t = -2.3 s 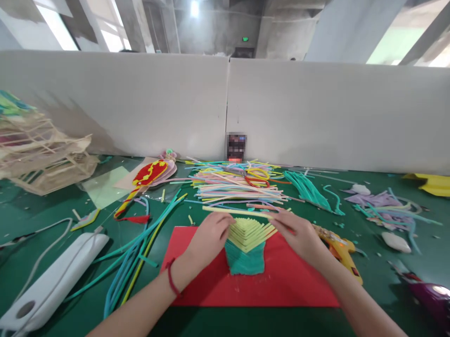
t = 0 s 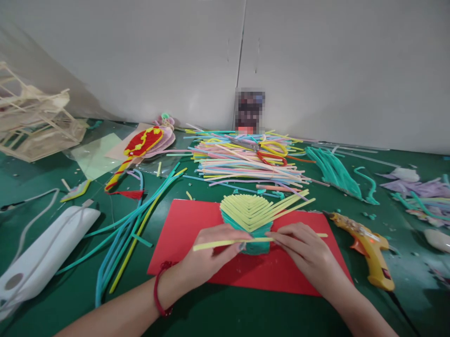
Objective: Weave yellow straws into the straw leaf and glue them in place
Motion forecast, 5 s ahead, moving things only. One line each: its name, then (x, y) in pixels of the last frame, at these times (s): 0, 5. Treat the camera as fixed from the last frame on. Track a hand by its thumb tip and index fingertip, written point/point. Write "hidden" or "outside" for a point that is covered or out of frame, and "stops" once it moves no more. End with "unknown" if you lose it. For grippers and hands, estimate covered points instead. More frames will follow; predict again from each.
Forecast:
yellow straw: (260, 241) (281, 245)
right hand: (283, 238)/(265, 236) (245, 227)/(246, 232)

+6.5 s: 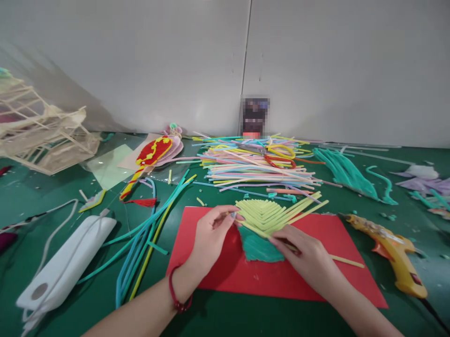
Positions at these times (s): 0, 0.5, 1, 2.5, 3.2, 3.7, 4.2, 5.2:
yellow straw: (292, 244) (291, 250) (288, 258) (295, 259) (292, 256) (292, 247) (280, 231) (283, 228)
left hand: (235, 216)/(240, 214) (224, 214)/(231, 204) (278, 289)/(258, 235) (270, 275)/(253, 229) (270, 274)/(260, 232) (273, 274)/(259, 232) (272, 274)/(259, 232) (266, 269)/(268, 237)
right hand: (272, 239)/(270, 243) (277, 244)/(272, 244) (278, 251)/(271, 254) (281, 249)/(274, 248) (274, 240)/(265, 240) (274, 238)/(265, 239) (270, 234)/(266, 239) (287, 265)/(280, 232)

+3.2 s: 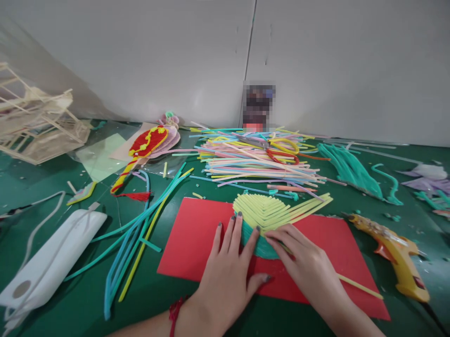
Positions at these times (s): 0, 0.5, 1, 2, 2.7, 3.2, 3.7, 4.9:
yellow straw: (292, 256) (292, 247) (280, 230) (284, 226) (279, 229) stops
yellow hot glue gun: (395, 248) (395, 248) (395, 248) (395, 248) (395, 248) (396, 232) (396, 218) (307, 208)
left hand: (267, 273)/(258, 230) (271, 274)/(258, 230) (270, 273)/(258, 230) (264, 268)/(267, 235) (264, 266)/(266, 235) (269, 271)/(264, 235) (269, 267)/(265, 234) (267, 264)/(269, 244)
right hand: (274, 240)/(264, 238) (275, 238)/(264, 237) (270, 234)/(266, 238) (286, 264)/(280, 231) (354, 232)/(354, 226) unknown

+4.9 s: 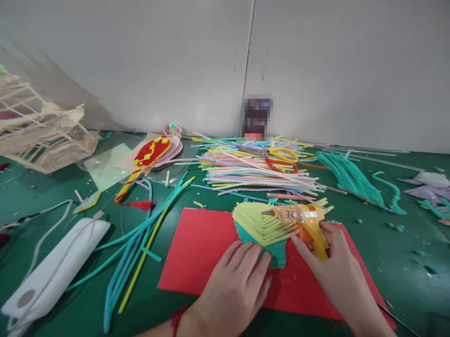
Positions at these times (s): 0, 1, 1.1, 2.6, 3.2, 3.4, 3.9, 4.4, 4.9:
yellow straw: (278, 240) (279, 252) (279, 252) (279, 252) stops
yellow hot glue gun: (307, 217) (304, 218) (304, 217) (282, 223) (285, 228) (285, 230) (295, 242) (307, 251) (318, 261)
left hand: (267, 275)/(269, 254) (255, 249)/(254, 256) (257, 253)/(254, 258) (243, 265)/(252, 244) (245, 263)/(251, 243) stops
right hand: (293, 233)/(311, 226) (291, 233)/(309, 227) (291, 233)/(310, 226) (281, 237)/(290, 223) (286, 244)/(296, 232) (286, 249)/(297, 234) (292, 260)/(305, 245) (303, 274)/(316, 256) (313, 284)/(327, 266)

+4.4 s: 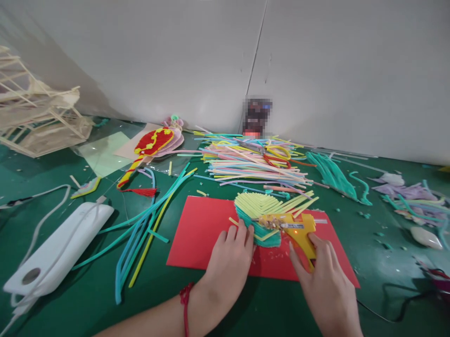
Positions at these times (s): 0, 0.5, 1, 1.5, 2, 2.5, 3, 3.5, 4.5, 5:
yellow hot glue gun: (299, 227) (307, 234) (317, 240) (324, 239) (332, 238) (336, 236) (336, 236) (338, 236) (381, 235) (379, 231)
left hand: (244, 245)/(250, 227) (245, 244)/(250, 226) (245, 244)/(250, 227) (244, 243)/(251, 227) (244, 243)/(250, 226) (243, 243)/(251, 226) (242, 243)/(250, 226) (245, 244)/(251, 226) (251, 241)/(249, 227) (236, 220)/(236, 220)
right hand: (294, 247)/(304, 234) (301, 255)/(312, 242) (312, 264)/(323, 249) (315, 261)/(325, 250) (324, 255)/(334, 246) (326, 254)/(337, 245) (327, 253)/(339, 245) (327, 253)/(338, 245) (365, 233)/(382, 241) (296, 214)/(288, 216)

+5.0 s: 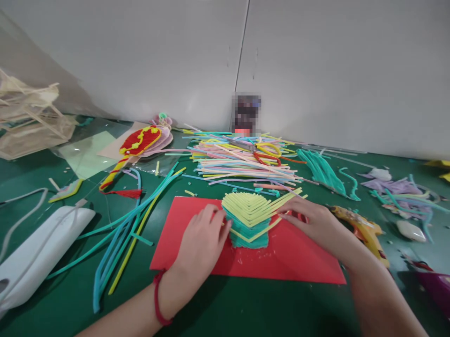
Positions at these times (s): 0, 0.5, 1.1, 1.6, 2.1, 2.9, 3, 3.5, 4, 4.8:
yellow straw: (264, 231) (265, 233) (269, 230) (265, 222) (267, 219) stops
left hand: (224, 221)/(224, 220) (219, 215)/(218, 219) (222, 209)/(222, 213) (222, 203)/(222, 204) (222, 205)/(224, 205) (261, 268)/(259, 229) stops
right hand: (283, 213)/(277, 215) (284, 220)/(278, 222) (293, 214)/(287, 218) (288, 213)/(283, 216) (288, 210)/(282, 214) (287, 209)/(280, 214) (287, 209)/(279, 215) (298, 219)/(287, 207) (272, 251)/(267, 224) (271, 251)/(267, 223)

